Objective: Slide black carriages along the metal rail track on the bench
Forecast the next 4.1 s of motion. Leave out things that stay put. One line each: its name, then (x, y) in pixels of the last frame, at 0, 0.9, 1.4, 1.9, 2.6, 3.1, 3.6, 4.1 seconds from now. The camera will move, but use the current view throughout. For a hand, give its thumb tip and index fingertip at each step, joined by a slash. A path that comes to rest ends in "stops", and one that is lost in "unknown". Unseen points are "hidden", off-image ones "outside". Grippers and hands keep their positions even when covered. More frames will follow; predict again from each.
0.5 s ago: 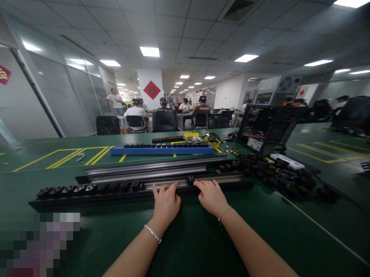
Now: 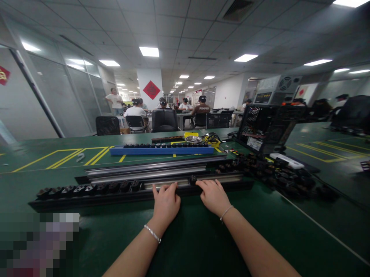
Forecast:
small black wheeled carriage: (193, 180) (198, 180) (201, 179) (204, 179) (208, 178) (210, 177) (212, 177) (216, 177)
right hand: (204, 192)/(195, 185) (209, 190)/(201, 184) (212, 188)/(204, 184) (214, 188)/(207, 184) (217, 187)/(211, 185) (219, 186)/(214, 184) (221, 185)/(216, 184) (224, 184)/(219, 184)

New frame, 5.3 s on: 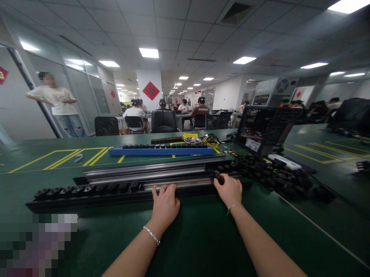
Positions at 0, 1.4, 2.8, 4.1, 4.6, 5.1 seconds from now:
small black wheeled carriage: (220, 178) (227, 178) (241, 177) (252, 177) (253, 176) (282, 186)
right hand: (216, 179)/(219, 177) (223, 177)/(227, 177) (237, 176)/(241, 175) (246, 175)/(252, 175) (246, 175)/(251, 175) (274, 185)/(279, 186)

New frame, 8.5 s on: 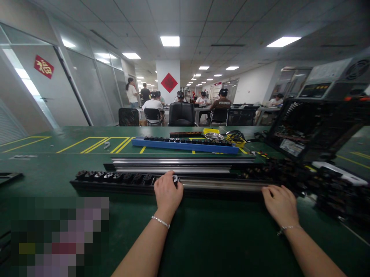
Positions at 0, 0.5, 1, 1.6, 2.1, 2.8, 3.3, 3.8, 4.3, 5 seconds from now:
small black wheeled carriage: (175, 179) (175, 178) (178, 178) (181, 179) (184, 179) (189, 180) (192, 180) (194, 180) (195, 181) (199, 181)
left hand: (177, 182)/(173, 172) (178, 181)/(173, 173) (180, 182)/(176, 173) (182, 183)/(178, 173) (184, 183)/(181, 174) (186, 184)/(185, 178) (186, 185)/(188, 181) (188, 187)/(190, 183) (188, 187)/(190, 178) (188, 187)/(190, 180)

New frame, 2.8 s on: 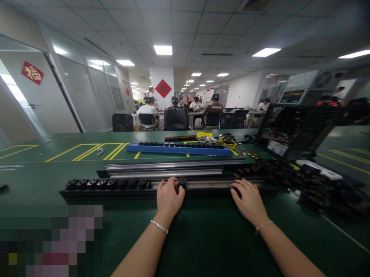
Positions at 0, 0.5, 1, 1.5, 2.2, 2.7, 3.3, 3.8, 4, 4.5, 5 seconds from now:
small black wheeled carriage: (183, 182) (185, 182) (188, 182) (189, 183) (193, 183) (196, 183) (202, 183) (205, 183) (208, 182) (212, 182) (217, 182)
right hand: (232, 190)/(231, 187) (202, 198)/(195, 186) (197, 198)/(191, 188) (199, 197)/(192, 188) (203, 196)/(196, 188) (207, 197)/(198, 187) (213, 196)/(205, 188) (218, 196)/(208, 187) (221, 196)/(211, 188) (227, 196)/(215, 188) (231, 197)/(220, 188)

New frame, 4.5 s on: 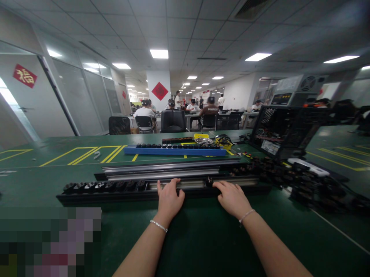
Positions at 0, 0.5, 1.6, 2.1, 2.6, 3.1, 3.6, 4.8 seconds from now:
small black wheeled carriage: (209, 182) (213, 181) (224, 181) (230, 179) (234, 178) (240, 179) (245, 179) (251, 181)
right hand: (223, 195)/(212, 187) (227, 195)/(217, 187) (240, 194)/(228, 186) (245, 194)/(233, 185) (250, 194)/(238, 186) (255, 193)/(243, 184) (260, 192)/(248, 184) (250, 180)/(246, 175)

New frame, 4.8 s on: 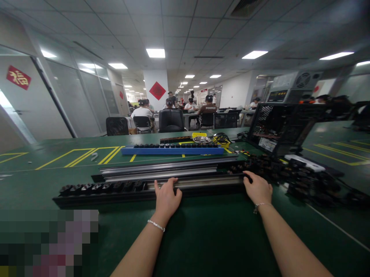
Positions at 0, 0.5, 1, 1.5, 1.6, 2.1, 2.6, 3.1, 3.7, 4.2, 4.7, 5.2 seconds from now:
small black wheeled carriage: (248, 178) (254, 176) (256, 177) (257, 176) (258, 176) (263, 175) (267, 175) (269, 175) (269, 175) (272, 175) (280, 179) hidden
right hand: (247, 177)/(244, 173) (252, 177)/(253, 170) (252, 177)/(252, 173) (252, 177)/(253, 173) (253, 176)/(254, 173) (258, 177)/(259, 173) (262, 177)/(264, 172) (263, 176)/(265, 172) (263, 176)/(265, 172) (266, 175)/(269, 173) (276, 181)/(278, 177) (269, 177)/(269, 170)

